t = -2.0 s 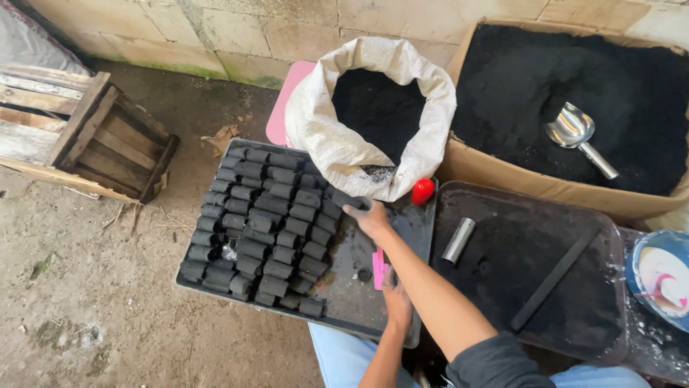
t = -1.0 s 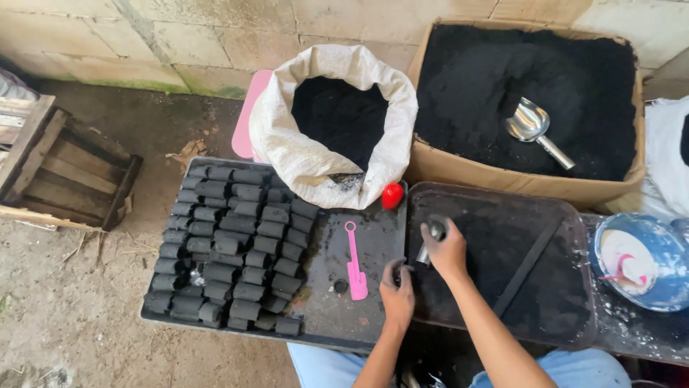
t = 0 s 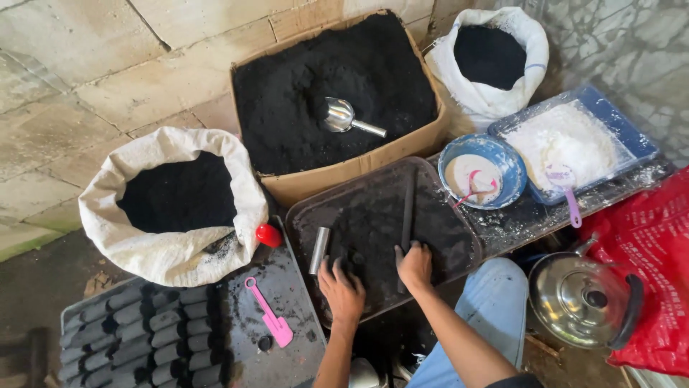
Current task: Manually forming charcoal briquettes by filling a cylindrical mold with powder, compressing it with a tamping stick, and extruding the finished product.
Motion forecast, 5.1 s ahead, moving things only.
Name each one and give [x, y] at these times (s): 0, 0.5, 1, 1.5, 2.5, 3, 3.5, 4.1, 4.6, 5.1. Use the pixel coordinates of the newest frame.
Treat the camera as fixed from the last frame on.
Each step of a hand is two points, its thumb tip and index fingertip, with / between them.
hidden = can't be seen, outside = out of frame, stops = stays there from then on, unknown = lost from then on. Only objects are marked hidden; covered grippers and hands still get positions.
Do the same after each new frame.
long black tamping stick: [408, 216] [408, 220] [379, 200] [366, 189] stops
left hand: [352, 278]/[338, 259] [349, 272]/[327, 259] [349, 269]/[326, 259] [348, 267]/[325, 257] [340, 269]/[323, 256] [381, 247]/[372, 230] [341, 264]/[337, 251] [352, 264]/[340, 255] stops
right hand: [397, 247]/[408, 246] [431, 248]/[436, 236] [402, 204]/[396, 194] [372, 208]/[373, 196] [351, 276]/[337, 263] [387, 254]/[388, 230] [365, 270]/[360, 249] [357, 243]/[362, 237] [366, 244]/[371, 214] [374, 243]/[360, 231]

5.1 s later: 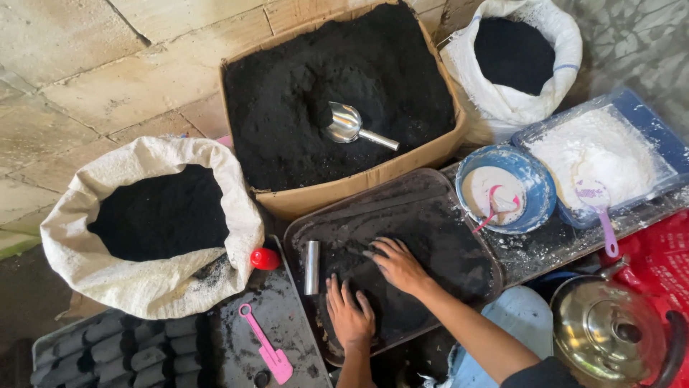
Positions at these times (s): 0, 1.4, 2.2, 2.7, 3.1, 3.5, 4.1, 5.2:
metal cylindrical mold: [311, 267] [311, 267] [311, 262] [307, 257] [310, 256] [310, 284] [338, 307] [373, 271]
left hand: [359, 292]/[346, 280] [355, 296]/[345, 281] [325, 280]/[317, 269] [316, 277]/[312, 261] [318, 277]/[307, 253] [328, 290]/[315, 279] [351, 290]/[350, 302] [385, 280]/[368, 281]
right hand: [382, 266]/[367, 253] [395, 249]/[398, 226] [368, 295]/[365, 269] [366, 313]/[356, 292] [350, 335]/[339, 305] [346, 277]/[347, 244] [364, 311]/[359, 275] [424, 260]/[430, 236]

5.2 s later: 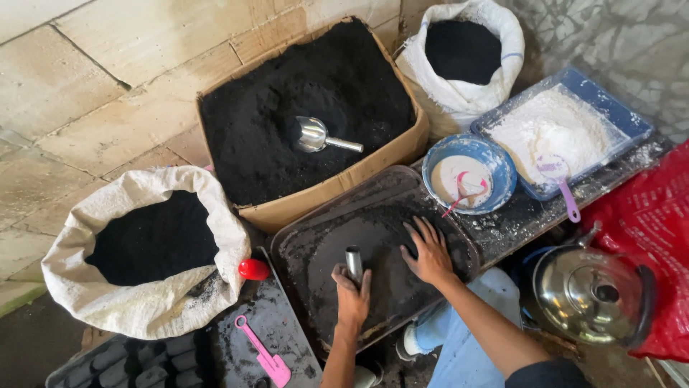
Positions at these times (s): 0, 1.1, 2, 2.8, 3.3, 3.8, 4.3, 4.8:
left hand: [366, 270]/[350, 274] [368, 250]/[364, 257] stops
right hand: [401, 248]/[404, 224] [398, 248]/[401, 238] [396, 253]/[396, 241] [403, 206]/[404, 227] [395, 216]/[398, 232] [399, 215]/[395, 228] [393, 221]/[399, 237] [404, 214]/[400, 232]

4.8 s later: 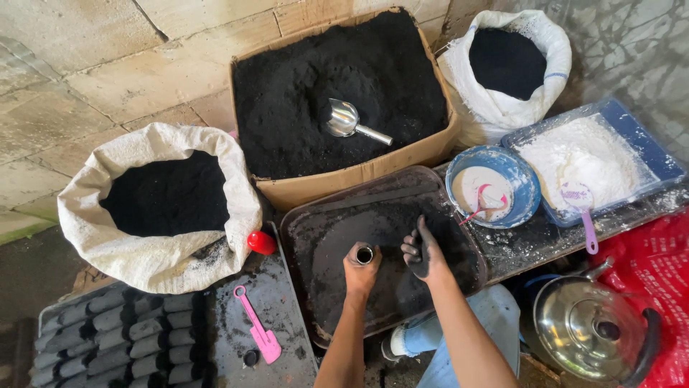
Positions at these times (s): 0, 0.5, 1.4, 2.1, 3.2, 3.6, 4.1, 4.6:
right hand: [421, 216]/[415, 233] [434, 223]/[426, 241] [416, 216]/[411, 237] [413, 222]/[407, 236] [413, 216]/[402, 236] [360, 225]/[356, 250] [386, 229]/[382, 249] [385, 262]/[398, 226]

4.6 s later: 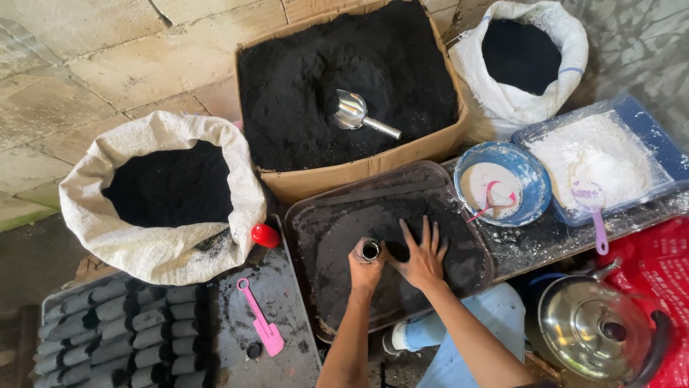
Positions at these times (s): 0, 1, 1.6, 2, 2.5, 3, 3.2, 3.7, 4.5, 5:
right hand: [387, 257]/[401, 221] [398, 205]/[386, 228] [353, 231]/[353, 252] [358, 241]/[364, 236] [414, 240]/[433, 223] [378, 235]/[388, 211] [385, 243]/[389, 230] [403, 207]/[397, 227] [354, 244]/[353, 248] [391, 228]/[397, 222]

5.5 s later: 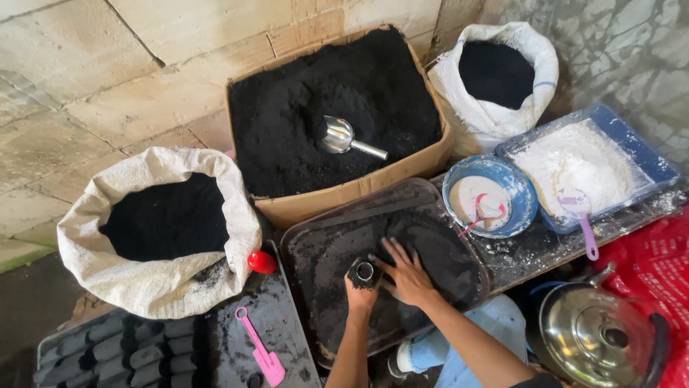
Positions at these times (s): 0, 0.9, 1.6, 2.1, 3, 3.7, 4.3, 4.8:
left hand: [380, 250]/[376, 260] [377, 264]/[372, 274] [375, 263]/[375, 269] [375, 264]/[372, 272] [372, 264]/[372, 271] [379, 270]/[375, 271] [376, 262]/[372, 273] [374, 262]/[371, 275]
right hand: [378, 282]/[371, 260] [408, 230]/[400, 241] [347, 260]/[345, 264] [377, 251]/[376, 257] [328, 283]/[349, 272] [346, 228]/[353, 248] [358, 221]/[350, 213] [351, 233]/[343, 222]

